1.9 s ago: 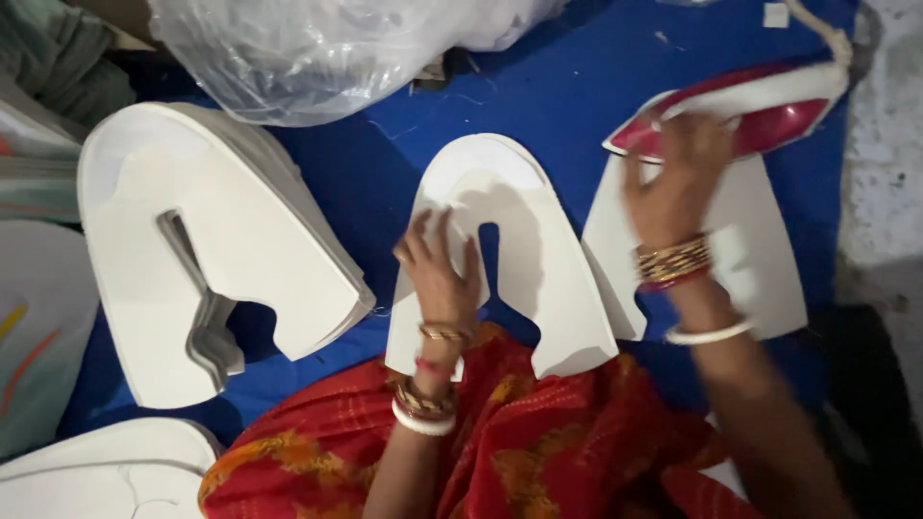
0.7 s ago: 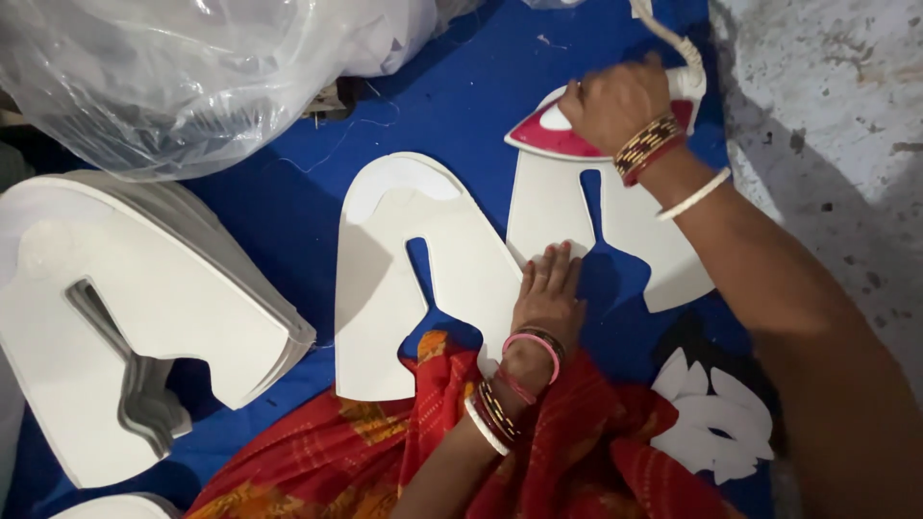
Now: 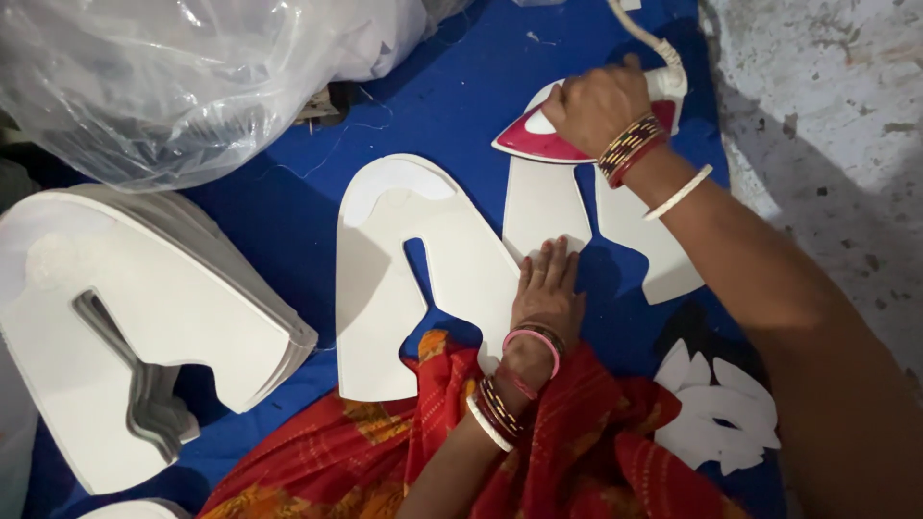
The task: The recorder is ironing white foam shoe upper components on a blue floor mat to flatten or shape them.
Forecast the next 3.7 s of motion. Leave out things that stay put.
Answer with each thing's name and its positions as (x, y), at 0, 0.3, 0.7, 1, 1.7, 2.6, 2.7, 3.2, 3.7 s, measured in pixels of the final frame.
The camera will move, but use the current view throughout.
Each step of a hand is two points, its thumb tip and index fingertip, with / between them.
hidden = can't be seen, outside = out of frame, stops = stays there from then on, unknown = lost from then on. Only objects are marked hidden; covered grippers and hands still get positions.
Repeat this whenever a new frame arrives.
pink and white electric iron: (591, 121) (626, 85) (628, 88) (630, 90) (630, 93) (607, 106) (609, 107) (602, 106) (446, 165)
left hand: (583, 296)/(572, 250) (583, 298)/(575, 252) (582, 300)/(574, 253) (583, 301)/(575, 253) (582, 300)/(575, 253) (580, 299)/(572, 251) (578, 298)/(574, 251) (577, 295)/(572, 247) (576, 330)/(571, 297)
right hand: (558, 87)/(583, 106) (600, 45)/(619, 56) (617, 33)/(633, 62) (619, 34)/(635, 63) (614, 31)/(638, 62) (574, 65)/(606, 93) (572, 66)/(604, 94) (570, 71)/(598, 95) (400, 135)/(438, 155)

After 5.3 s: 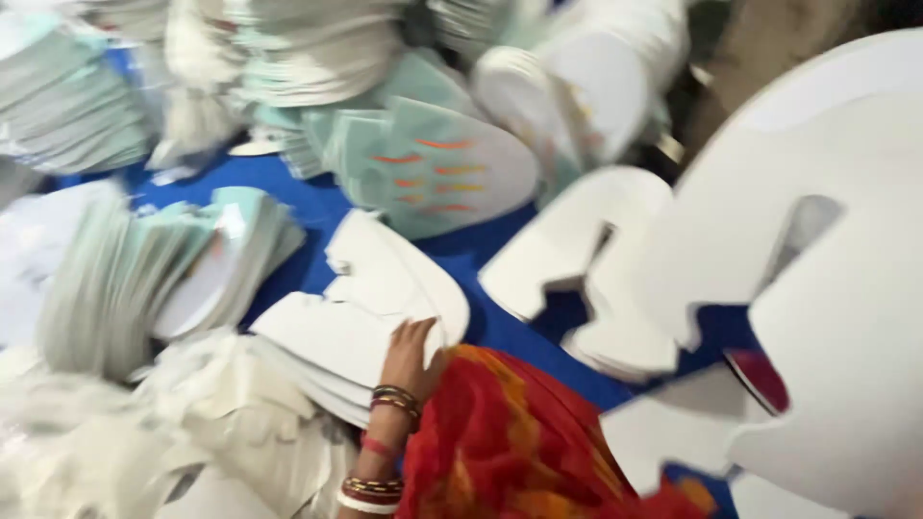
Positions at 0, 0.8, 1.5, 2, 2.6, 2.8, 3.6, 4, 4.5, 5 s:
white foam shoe upper: (368, 303) (338, 318) (785, 493) outside outside stops
left hand: (447, 352)/(439, 321) (410, 391)/(382, 330) (673, 376)/(674, 346) outside outside outside outside outside outside outside

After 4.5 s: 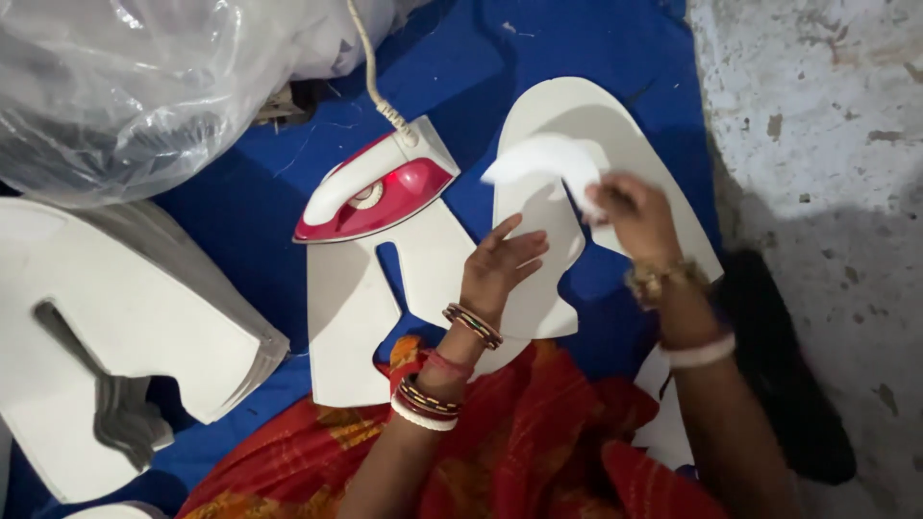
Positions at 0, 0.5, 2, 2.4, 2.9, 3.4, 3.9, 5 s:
pink and white electric iron: (378, 187) (378, 187) (378, 187) (347, 217) (375, 215) (371, 217) (381, 186) (399, 202)
small white crescent toe piece: (548, 156) (565, 105) (549, 109) stops
left hand: (514, 244)/(521, 224) (553, 220)/(543, 166) (490, 353)/(473, 301) (396, 375)/(351, 336) stops
right hand: (593, 190)/(590, 187) (600, 113)/(605, 102) (583, 109)/(573, 85) (299, 223)/(318, 189) (312, 248)/(348, 191) (307, 251)/(344, 201) (310, 215)/(353, 167) (322, 210)/(372, 177)

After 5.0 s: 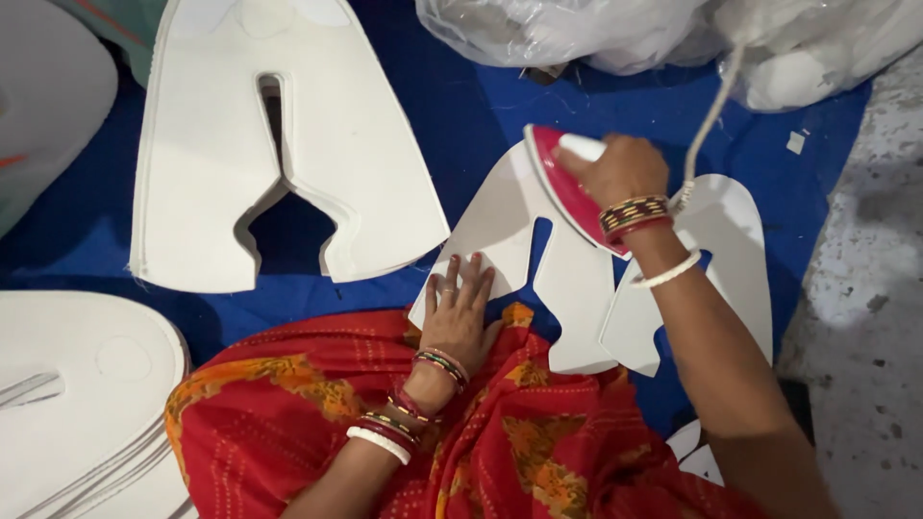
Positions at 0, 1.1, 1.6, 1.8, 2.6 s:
pink and white electric iron: (591, 187) (606, 187) (608, 183) (609, 187) (555, 208)
right hand: (555, 152)/(603, 155) (576, 149)/(627, 153) (576, 145)/(627, 159) (584, 144)/(631, 164) (528, 206)/(563, 184)

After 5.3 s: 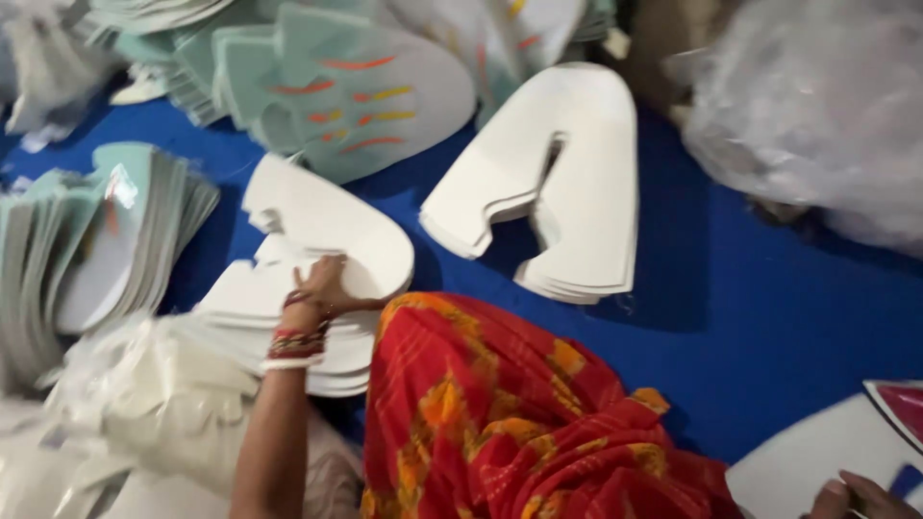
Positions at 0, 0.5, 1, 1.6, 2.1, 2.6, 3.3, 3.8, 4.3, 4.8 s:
white foam shoe upper: (310, 252) (308, 206) (824, 343) (741, 390) stops
small white crescent toe piece: hidden hidden hidden hidden hidden outside (836, 511) outside outside outside
left hand: (381, 308)/(344, 253) (421, 335)/(357, 236) (697, 414)/(697, 324) (630, 390)/(646, 340) (620, 397)/(639, 342) outside outside/(780, 514) outside/(765, 516) outside outside
right hand: (886, 472)/(896, 470) (683, 434)/(706, 399) (814, 463)/(831, 435) outside outside outside outside outside outside outside

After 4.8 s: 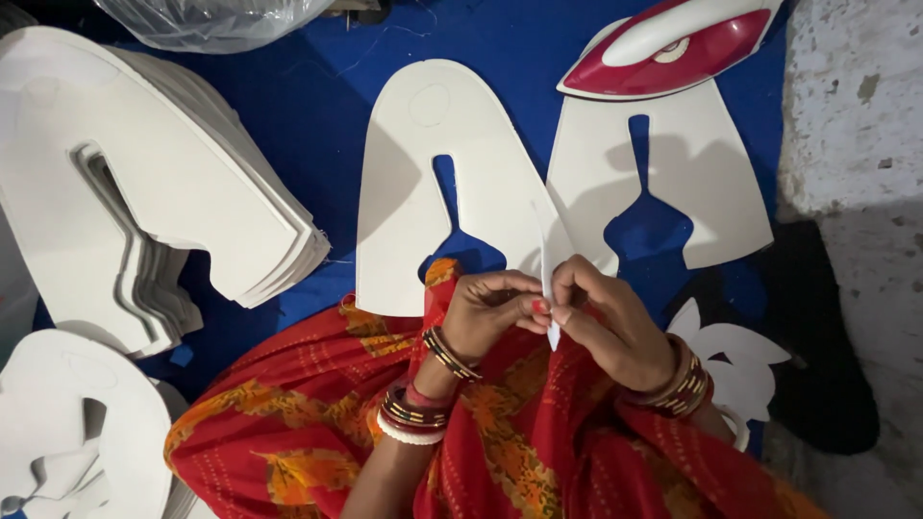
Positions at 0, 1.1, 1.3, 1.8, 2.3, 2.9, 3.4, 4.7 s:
pink and white electric iron: (671, 48) (671, 48) (671, 48) (671, 48) (671, 48) (671, 48) (671, 48) (653, 53)
small white crescent toe piece: (548, 277) (435, 211) (426, 140) (412, 61) (412, 60) (415, 60) (431, 50) (431, 50)
left hand: (531, 296)/(542, 287) (451, 235)/(445, 239) (396, 174)/(381, 153) (415, 119)/(372, 69) (395, 120)/(384, 95) (392, 121)/(383, 100) (412, 129)/(391, 94) (598, 236)/(592, 174)
right hand: (561, 311)/(565, 306) (485, 273)/(494, 225) (474, 163)/(469, 147) (481, 90)/(483, 70) (472, 85)/(472, 67) (468, 78)/(467, 62) (598, 15)/outside (609, 51)/(674, 11)

